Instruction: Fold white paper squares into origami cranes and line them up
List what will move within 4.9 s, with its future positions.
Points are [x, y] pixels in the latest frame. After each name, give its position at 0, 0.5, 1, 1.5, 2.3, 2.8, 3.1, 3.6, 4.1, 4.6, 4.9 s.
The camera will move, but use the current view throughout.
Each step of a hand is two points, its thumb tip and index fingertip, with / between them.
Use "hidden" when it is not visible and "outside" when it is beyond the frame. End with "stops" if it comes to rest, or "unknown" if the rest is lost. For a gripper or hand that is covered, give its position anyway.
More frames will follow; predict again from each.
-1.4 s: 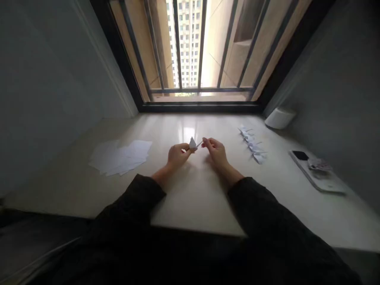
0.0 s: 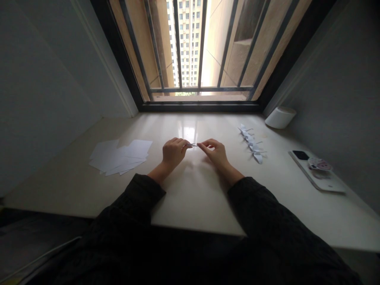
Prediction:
right hand: [199, 144]/[200, 147] [200, 143]/[199, 148] [199, 143]/[198, 147] [200, 143]/[199, 146] [205, 139]/[202, 141] [200, 143]/[201, 144] stops

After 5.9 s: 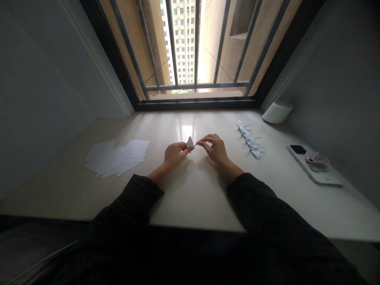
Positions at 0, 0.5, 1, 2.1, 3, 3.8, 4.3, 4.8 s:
left hand: [194, 148]/[190, 151] [194, 148]/[192, 151] [195, 149]/[193, 151] [196, 147]/[195, 149] [190, 142]/[191, 143] [187, 140]/[188, 142] [191, 142]/[191, 143] [190, 142]/[189, 142]
right hand: [197, 142]/[198, 144] [199, 140]/[199, 143] [197, 142]/[199, 145] [197, 142]/[197, 145] [191, 148]/[193, 149] stops

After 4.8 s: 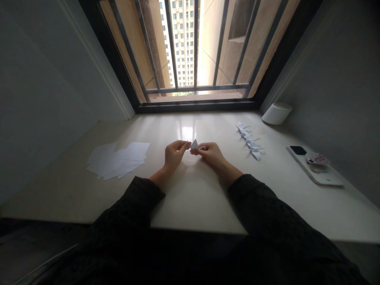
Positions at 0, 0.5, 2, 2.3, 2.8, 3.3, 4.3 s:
white origami crane: [195, 146] [196, 144] [194, 143] [193, 144] [192, 146] [195, 141] [196, 133]
left hand: [190, 144]/[190, 144] [187, 142]/[188, 143] [188, 142]/[190, 144] [187, 143]/[189, 144] [189, 144]/[191, 140] [199, 149]/[196, 140] [193, 133]/[193, 134]
right hand: [192, 151]/[192, 150] [193, 148]/[193, 150] [196, 142]/[193, 146] [198, 142]/[195, 141] [196, 146]/[194, 145] [198, 144]/[195, 142] [199, 132]/[196, 133]

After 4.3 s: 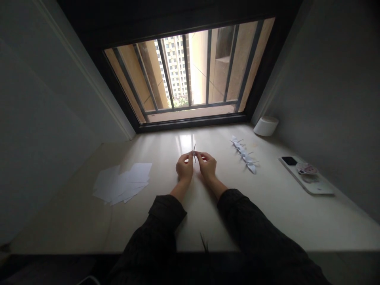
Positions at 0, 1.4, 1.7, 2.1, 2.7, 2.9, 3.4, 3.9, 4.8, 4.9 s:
left hand: [192, 154]/[192, 154] [194, 157]/[194, 167] [191, 156]/[193, 166] [190, 155]/[193, 166] [187, 155]/[192, 165] [187, 155]/[191, 166] [185, 155]/[189, 164] [197, 158]/[197, 163] [194, 162]/[193, 156] [195, 162]/[194, 156]
right hand: [197, 153]/[195, 153] [197, 155]/[197, 165] [197, 155]/[197, 165] [199, 154]/[197, 165] [200, 154]/[197, 165] [201, 153]/[197, 165] [202, 153]/[198, 150] [201, 154]/[197, 148] [198, 157]/[194, 151] [198, 157]/[194, 152]

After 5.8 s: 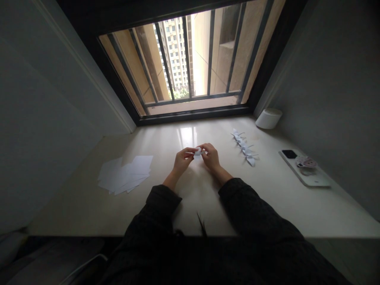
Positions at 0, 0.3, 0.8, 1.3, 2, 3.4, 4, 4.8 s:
white origami crane: [198, 153] [197, 153] [191, 149] [193, 151] [191, 151] [192, 151] [199, 154] [255, 166]
left hand: [197, 156]/[197, 151] [196, 155]/[196, 151] [189, 151]/[188, 145] [190, 151]/[191, 146] [188, 152]/[190, 147] [189, 151]/[189, 145] [197, 155]/[196, 145] [201, 158]/[201, 150]
right hand: [200, 149]/[197, 150] [201, 151]/[199, 154] [197, 148]/[194, 156] [192, 152]/[192, 157] [189, 158]/[192, 160] [201, 154]/[203, 151] [207, 151]/[207, 151] [265, 162]/[264, 161]

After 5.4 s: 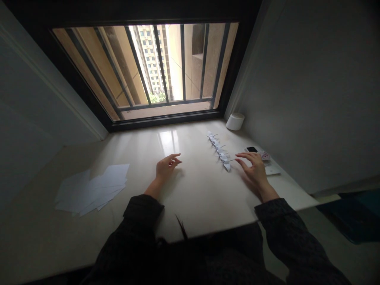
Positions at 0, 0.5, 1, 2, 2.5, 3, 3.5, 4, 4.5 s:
white paper square: [71, 196] [71, 196] [71, 196] [76, 186] [138, 166] [166, 160] [167, 155] stops
left hand: [179, 162]/[180, 155] [152, 156]/[152, 155] [109, 188]/[99, 185] [84, 185]/[74, 188] [134, 154]/[132, 153] [156, 159]/[154, 155] [156, 161]/[158, 164] [158, 161]/[158, 163] [157, 161]/[155, 159]
right hand: [238, 160]/[237, 155] [177, 178]/[176, 177] [175, 182]/[173, 180] [175, 182]/[173, 179] [168, 171]/[168, 166] [181, 156]/[180, 158] [183, 154]/[183, 159] [180, 157]/[185, 162] [180, 157]/[184, 162]

